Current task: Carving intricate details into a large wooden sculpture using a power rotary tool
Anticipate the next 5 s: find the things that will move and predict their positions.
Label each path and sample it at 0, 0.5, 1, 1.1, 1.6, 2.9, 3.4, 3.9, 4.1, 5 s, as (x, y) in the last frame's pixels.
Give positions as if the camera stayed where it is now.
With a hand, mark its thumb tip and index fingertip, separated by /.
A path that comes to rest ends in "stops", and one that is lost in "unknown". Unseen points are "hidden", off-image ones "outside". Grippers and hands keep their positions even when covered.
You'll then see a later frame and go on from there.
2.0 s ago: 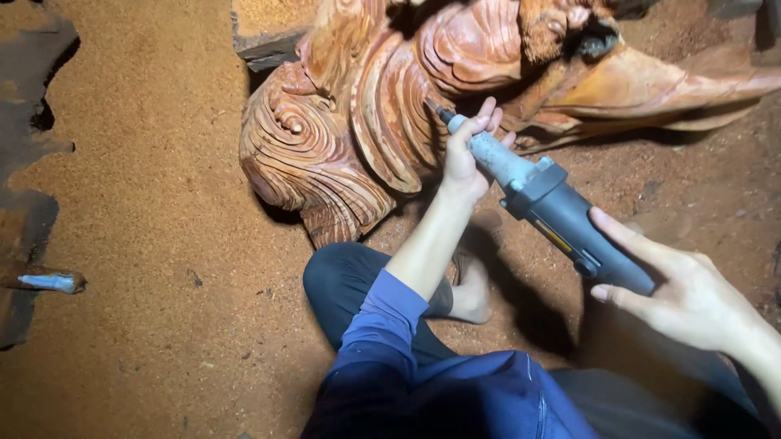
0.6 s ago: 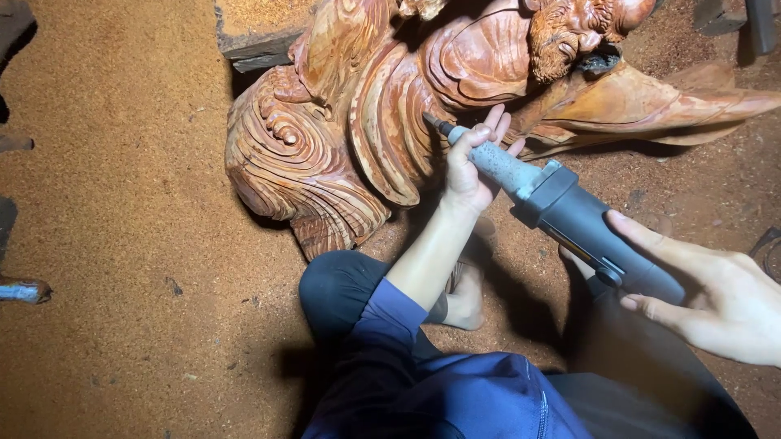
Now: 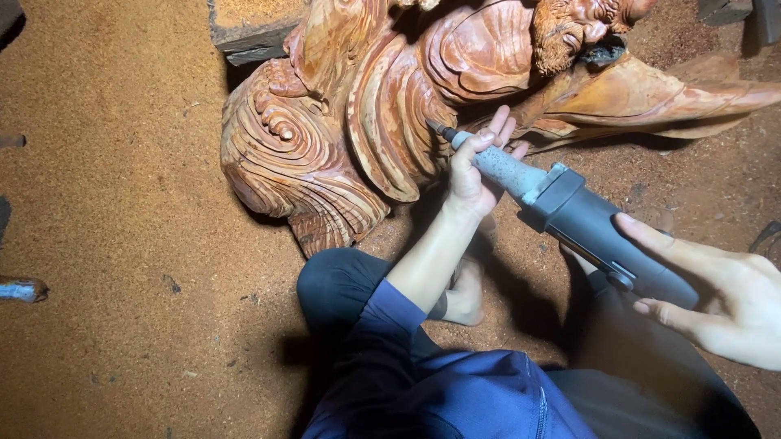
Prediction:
gray and black corded rotary tool: (559, 205) (564, 206) (557, 207) (554, 208) (543, 205) (535, 212) (528, 233) (521, 225) (523, 225) (542, 244)
left hand: (486, 139)/(497, 144) (494, 143)/(501, 132) (501, 143)/(495, 113) (498, 149)/(495, 121) (494, 140)/(483, 117) (493, 128)/(495, 131) (492, 142)/(496, 152) (479, 137)/(469, 117) (479, 140)/(468, 119) (499, 158)/(490, 135)
right hand: (655, 317)/(626, 217) (660, 312)/(632, 220) (625, 297)/(614, 224) (621, 296)/(610, 226) (597, 288)/(593, 223) (578, 313)/(585, 238) (563, 345)/(575, 269) (569, 336)/(572, 260) (573, 338)/(573, 260) (584, 349)/(589, 282)

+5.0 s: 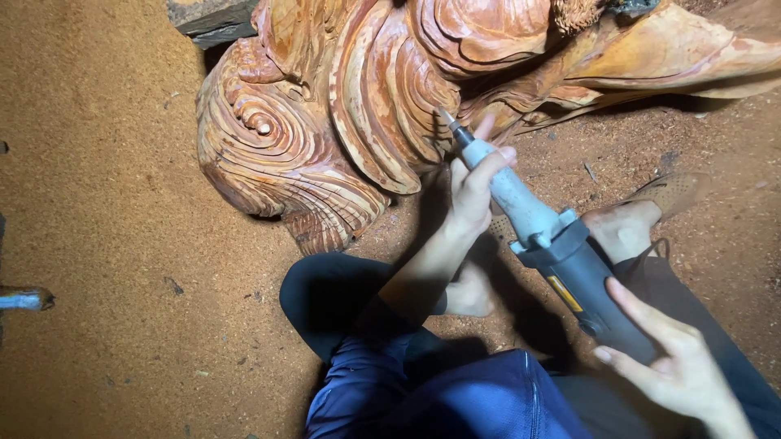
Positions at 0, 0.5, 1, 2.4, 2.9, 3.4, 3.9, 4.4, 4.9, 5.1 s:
gray and black corded rotary tool: (555, 248) (525, 225) (523, 219) (519, 237) (529, 233) (544, 224) (555, 219) (516, 231) (525, 232) (523, 230)
left hand: (505, 153)/(494, 120) (493, 137)/(495, 142) (495, 131)/(487, 112) (500, 134)/(486, 111) (501, 132)/(482, 109) (499, 129)/(475, 109) (513, 129)/(475, 101) (498, 141)/(485, 119) (496, 139)/(474, 113) (496, 139)/(474, 113)
right hand: (601, 359)/(608, 286) (560, 312)/(568, 251) (555, 306)/(563, 247) (553, 355)/(566, 278) (572, 351)/(581, 271) (603, 339)/(606, 259) (603, 325)/(610, 251) (543, 319)/(560, 260) (563, 326)/(572, 259) (562, 328)/(570, 259)

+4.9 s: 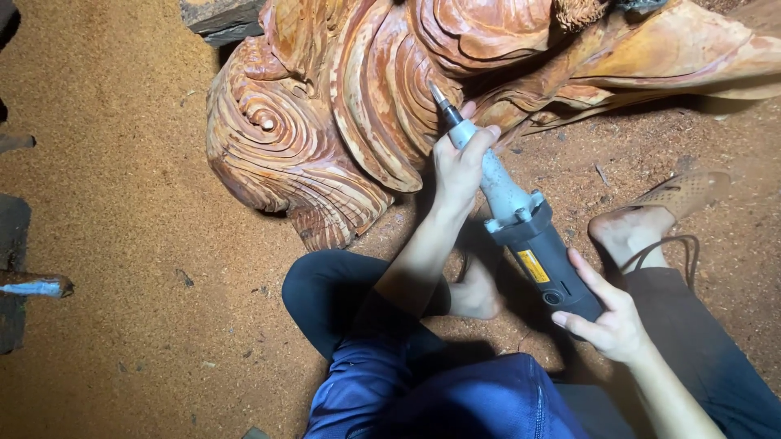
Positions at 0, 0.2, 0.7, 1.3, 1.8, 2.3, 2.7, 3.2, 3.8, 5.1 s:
left hand: (489, 133)/(471, 108) (489, 133)/(471, 108) (495, 132)/(482, 119) (488, 137)/(477, 118) (490, 132)/(484, 123) (497, 132)/(490, 126) (493, 138)/(486, 139) (500, 140)/(495, 133) (499, 141)/(494, 127) (516, 157)/(522, 145)
right hand: (562, 324)/(572, 256) (561, 325)/(570, 256) (544, 319)/(560, 255) (547, 305)/(561, 244) (550, 299)/(563, 239) (538, 302)/(554, 242) (524, 298)/(543, 238) (521, 297)/(541, 239) (525, 288)/(542, 231) (602, 311)/(593, 310)

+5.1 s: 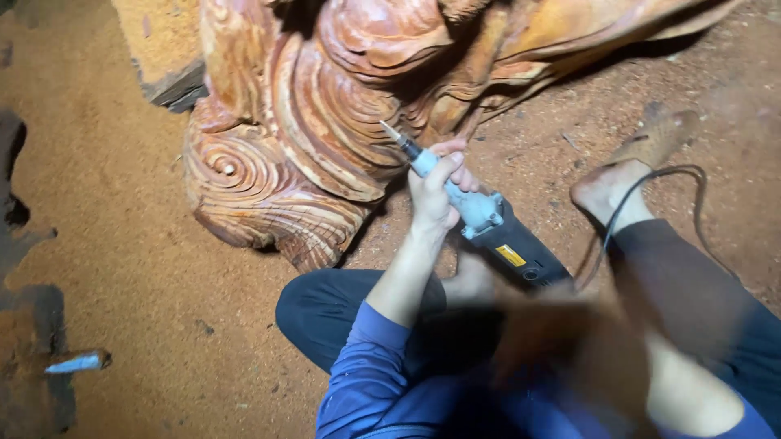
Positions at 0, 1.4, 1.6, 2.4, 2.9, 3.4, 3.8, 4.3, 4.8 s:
gray and black corded rotary tool: (488, 222) (459, 227) (456, 224) (507, 216) (491, 199) (484, 201) (484, 202) (488, 199) (505, 208)
left hand: (456, 158)/(460, 145) (411, 140)/(402, 118) (410, 139)/(402, 117) (445, 141)/(453, 123) (431, 129)/(417, 114) (433, 120)/(414, 104) (434, 121)/(415, 104) (439, 123)/(417, 105) (459, 137)/(439, 119)
right hand: (533, 288)/(528, 289) (517, 330)/(518, 254) (515, 329)/(515, 252) (571, 300)/(564, 221) (553, 273)/(542, 204) (531, 282)/(530, 210) (527, 285)/(528, 212) (535, 283)/(533, 210) (559, 285)/(552, 210)

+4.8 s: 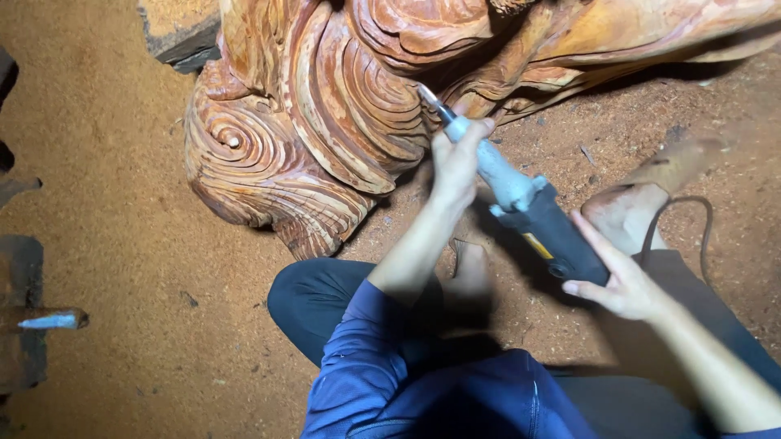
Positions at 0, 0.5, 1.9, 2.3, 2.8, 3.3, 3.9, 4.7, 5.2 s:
gray and black corded rotary tool: (526, 207) (550, 165) (545, 166) (535, 166) (521, 173) (516, 179) (517, 177) (512, 186) (503, 194)
left hand: (490, 127)/(468, 105) (490, 100)/(469, 83) (487, 91)/(452, 88) (481, 94)/(464, 98) (477, 100)/(444, 89) (472, 108)/(443, 96) (475, 102)/(460, 102) (475, 109)/(465, 116) (478, 114)/(464, 120)
right hand: (569, 293)/(574, 215) (600, 245)/(595, 178) (604, 232)/(573, 186) (581, 239)/(566, 185) (560, 242)/(550, 187) (555, 246)/(545, 193) (555, 248)/(544, 196) (542, 260)/(534, 208) (516, 265)/(514, 211)

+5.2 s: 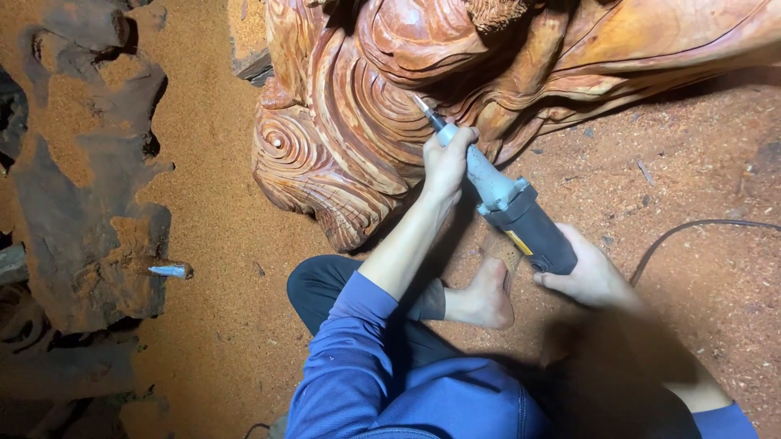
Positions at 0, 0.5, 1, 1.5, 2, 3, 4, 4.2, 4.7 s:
gray and black corded rotary tool: (511, 206) (504, 225) (496, 219) stops
left hand: (477, 127)/(466, 133) (483, 153)/(475, 148) (461, 148)/(453, 132) (464, 153)/(458, 138) (468, 150)/(458, 136) (477, 146)/(468, 140) (463, 151)/(454, 136) stops
right hand: (526, 279)/(537, 223) (518, 294)/(531, 241) (514, 285)/(526, 232) (510, 284)/(522, 233) (509, 284)/(519, 235) (509, 287)/(520, 238) (507, 280)/(519, 230) (502, 278)/(513, 231) (500, 280)/(514, 231)

